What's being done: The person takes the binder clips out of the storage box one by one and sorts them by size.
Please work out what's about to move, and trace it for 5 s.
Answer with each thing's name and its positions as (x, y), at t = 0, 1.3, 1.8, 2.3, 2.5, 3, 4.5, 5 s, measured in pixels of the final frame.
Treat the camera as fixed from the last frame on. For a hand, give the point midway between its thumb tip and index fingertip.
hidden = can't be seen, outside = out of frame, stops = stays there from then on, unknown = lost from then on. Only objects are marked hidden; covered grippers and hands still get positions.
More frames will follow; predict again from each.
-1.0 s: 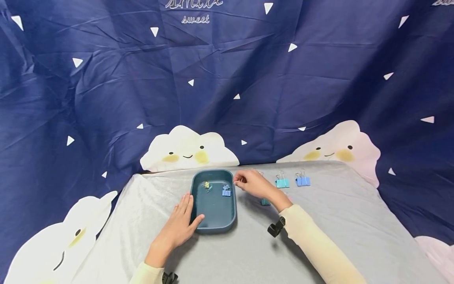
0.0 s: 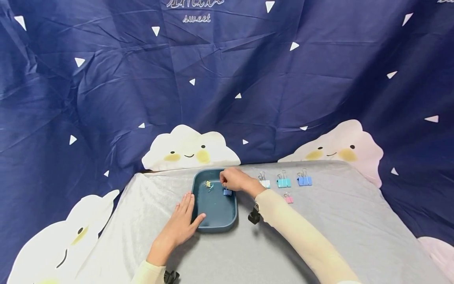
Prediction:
medium blue binder clip: (227, 192) (223, 193) (220, 191) (221, 186) (221, 186) (225, 187) (254, 184) (270, 186)
right hand: (229, 184) (231, 191) (229, 189) (230, 185) (229, 185) (231, 185) (259, 182) (276, 183)

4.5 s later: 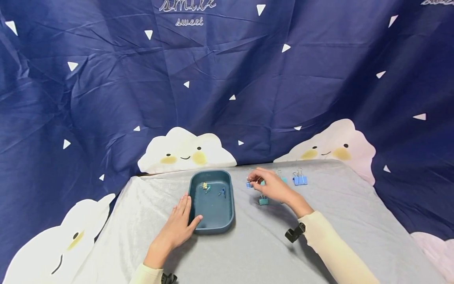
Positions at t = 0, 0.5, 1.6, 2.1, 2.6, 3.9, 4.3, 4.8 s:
medium blue binder clip: (249, 185) (265, 186) (294, 189) (302, 191) (305, 194) stops
right hand: (254, 183) (271, 183) (300, 186) (309, 187) (311, 191) stops

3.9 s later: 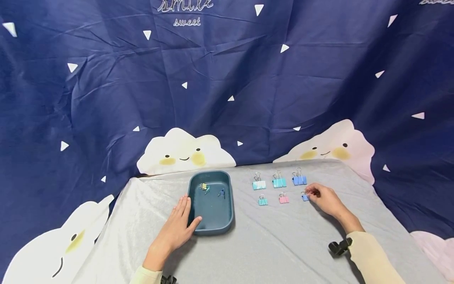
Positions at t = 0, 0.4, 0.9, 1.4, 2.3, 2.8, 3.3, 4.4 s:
right hand: (312, 193) (311, 192) (312, 190) (300, 188) (258, 182) (230, 183) (220, 184) (225, 197)

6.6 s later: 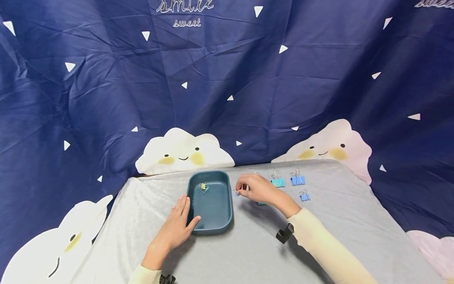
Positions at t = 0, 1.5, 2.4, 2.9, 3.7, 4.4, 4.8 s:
small blue binder clip: (238, 192) (265, 215) stops
right hand: (243, 192) (272, 214) (274, 215) (273, 213) (260, 200) (233, 188) (222, 186)

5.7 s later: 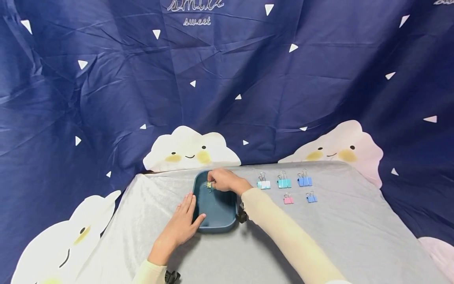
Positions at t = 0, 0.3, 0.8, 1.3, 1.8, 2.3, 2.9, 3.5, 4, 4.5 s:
small teal binder clip: (212, 189) (212, 189) (213, 195) (212, 195) (212, 194) (219, 198) (246, 195) (281, 197) (293, 213) (292, 216)
right hand: (216, 183) (215, 188) (218, 194) (217, 193) (217, 194) (225, 198) (250, 194) (286, 197) (299, 212) (298, 214)

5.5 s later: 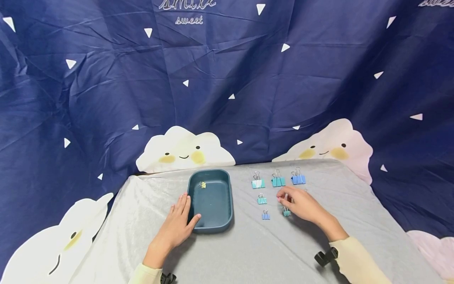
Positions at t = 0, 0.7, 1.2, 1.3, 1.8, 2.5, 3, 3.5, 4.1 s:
right hand: (283, 199) (241, 188) (221, 186) (218, 186) (208, 183) (212, 192) (214, 192) (215, 190) (216, 189)

